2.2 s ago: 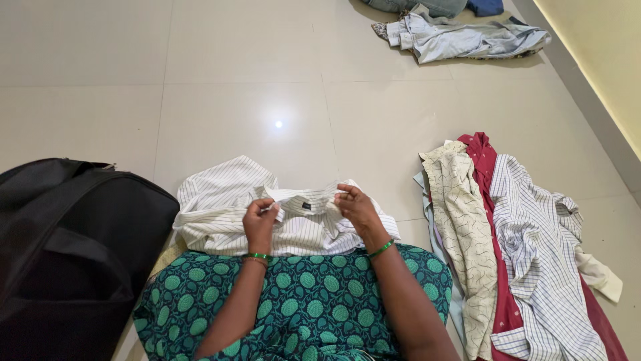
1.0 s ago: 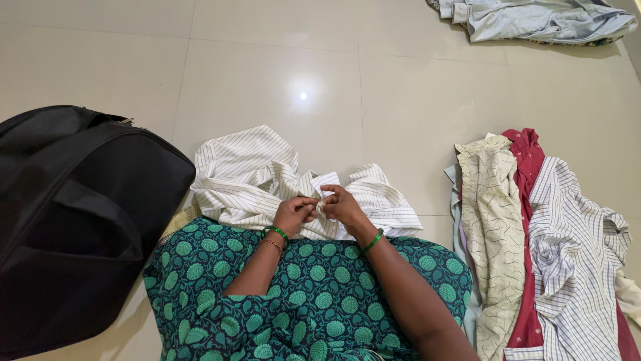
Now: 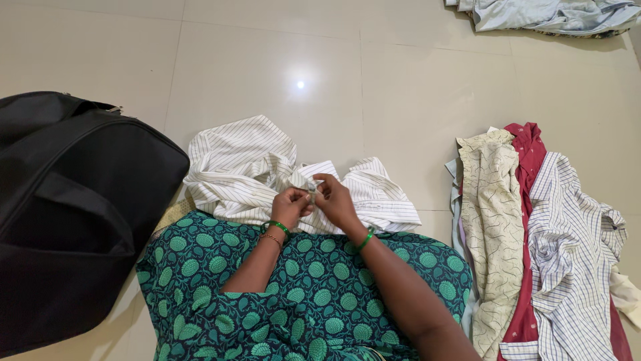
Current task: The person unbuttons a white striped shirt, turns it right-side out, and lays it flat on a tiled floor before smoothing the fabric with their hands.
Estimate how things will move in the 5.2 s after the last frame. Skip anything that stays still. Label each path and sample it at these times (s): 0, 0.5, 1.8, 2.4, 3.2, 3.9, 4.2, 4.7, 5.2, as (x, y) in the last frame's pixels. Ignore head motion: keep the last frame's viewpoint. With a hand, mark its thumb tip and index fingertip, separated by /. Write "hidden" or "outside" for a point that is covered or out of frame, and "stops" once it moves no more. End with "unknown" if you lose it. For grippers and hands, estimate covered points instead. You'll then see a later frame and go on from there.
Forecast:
right hand: (316, 196)/(316, 179) (317, 198)/(315, 184) (313, 204)/(311, 192) (309, 207)/(308, 190) (310, 198)/(313, 191) (307, 207)/(313, 193) (314, 198)/(315, 195) (313, 201)/(315, 200) (316, 202)/(317, 200)

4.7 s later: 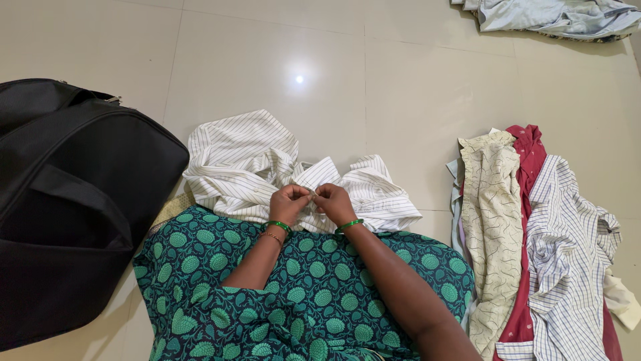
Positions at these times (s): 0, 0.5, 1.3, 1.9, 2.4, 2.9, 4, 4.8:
left hand: (310, 196)/(308, 193) (309, 195)/(301, 196) (307, 195)/(303, 193) (307, 197)/(307, 194) (311, 196)/(307, 196) (306, 191)/(304, 194) (305, 190)/(303, 190) (298, 173)/(297, 169)
right hand: (313, 197)/(315, 197) (316, 198)/(317, 197) (316, 195)/(316, 195) (313, 200)/(315, 199) (312, 199)/(316, 196) (309, 198)/(314, 196) (314, 186)/(313, 190) (319, 201)/(322, 184)

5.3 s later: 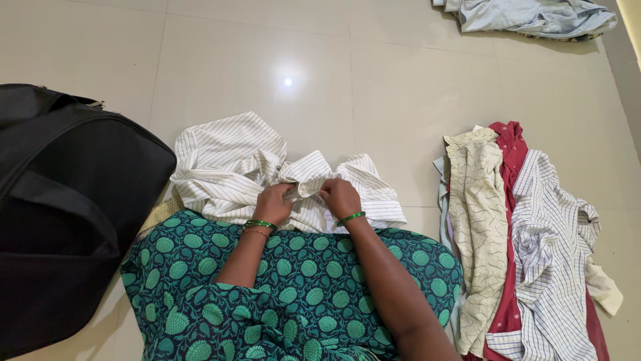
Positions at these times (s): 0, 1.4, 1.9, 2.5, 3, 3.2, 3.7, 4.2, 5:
left hand: (291, 200)/(293, 186) (281, 208)/(282, 198) (288, 206)/(287, 203) (280, 207)/(283, 203) (289, 211)/(294, 208) (288, 212)/(292, 210) (286, 194)/(283, 189) (275, 190)/(268, 187) (274, 197)/(282, 195)
right hand: (321, 193)/(325, 194) (332, 195)/(326, 185) (330, 198)/(323, 188) (331, 200)/(324, 189) (313, 192)/(291, 162) (313, 196)/(300, 179) (340, 154)/(340, 148) (338, 169)/(336, 164) (353, 178)/(347, 171)

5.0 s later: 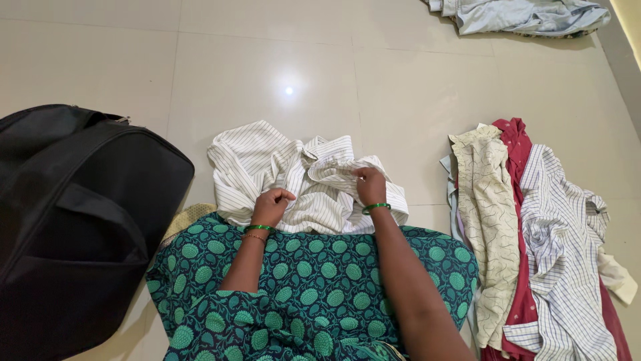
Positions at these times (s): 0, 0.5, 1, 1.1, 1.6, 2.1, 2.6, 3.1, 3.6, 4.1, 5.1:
left hand: (285, 201)/(293, 199) (293, 207)/(295, 202) (292, 210)/(296, 204) (293, 210)/(296, 204) (296, 211)/(297, 208) (289, 201)/(293, 197) (322, 174)/(327, 190) (294, 139)/(296, 139) (285, 147)/(286, 149) (284, 143)/(283, 144) (281, 197)/(275, 189)
right hand: (361, 179)/(355, 172) (356, 190)/(353, 191) (354, 191)/(349, 190) (354, 188)/(351, 187) (346, 200)/(343, 191) (346, 189)/(343, 185) (352, 193)/(350, 190) (339, 213)/(343, 208) (336, 223)/(335, 217) (325, 202)/(327, 201) (327, 208)/(331, 206)

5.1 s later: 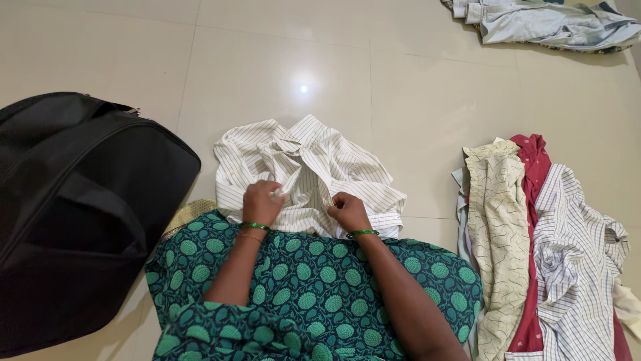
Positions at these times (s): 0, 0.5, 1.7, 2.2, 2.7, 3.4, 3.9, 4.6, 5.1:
left hand: (284, 196)/(279, 188) (281, 197)/(280, 189) (300, 218)/(299, 212) (312, 211)/(312, 208) (312, 211)/(309, 207) (313, 210)/(310, 207) (312, 211)/(313, 208) (314, 208)/(312, 204) (311, 205)/(306, 199)
right hand: (330, 209)/(334, 208) (329, 207)/(331, 206) (321, 216)/(323, 213) (319, 212)/(324, 209) (319, 212)/(322, 209) (320, 212)/(321, 212) (318, 214)/(321, 212) (314, 211)/(320, 210) (317, 208)/(318, 208)

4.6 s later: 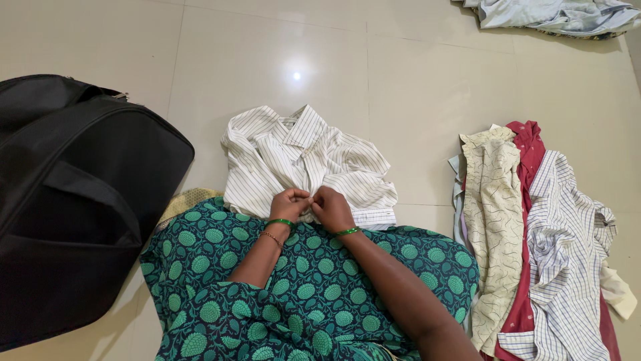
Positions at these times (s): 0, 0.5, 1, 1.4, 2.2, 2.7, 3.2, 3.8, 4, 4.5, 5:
left hand: (312, 199)/(309, 195) (309, 196)/(303, 190) (308, 192)/(303, 186) (304, 179)/(302, 174) (300, 129)/(299, 124) (306, 137)/(305, 133) (296, 147)/(298, 136) (266, 164)/(264, 161) (256, 154)/(258, 152) (271, 176)/(270, 169) (280, 189)/(276, 182)
right hand: (312, 202)/(318, 201) (315, 199)/(316, 199) (318, 194)/(317, 192) (316, 200)/(318, 194) (385, 195)/(390, 198) (329, 182)/(333, 161) (332, 185)/(337, 186) (334, 190)/(339, 188) (334, 190)/(339, 188) (334, 189)/(337, 187) (330, 192)/(330, 191)

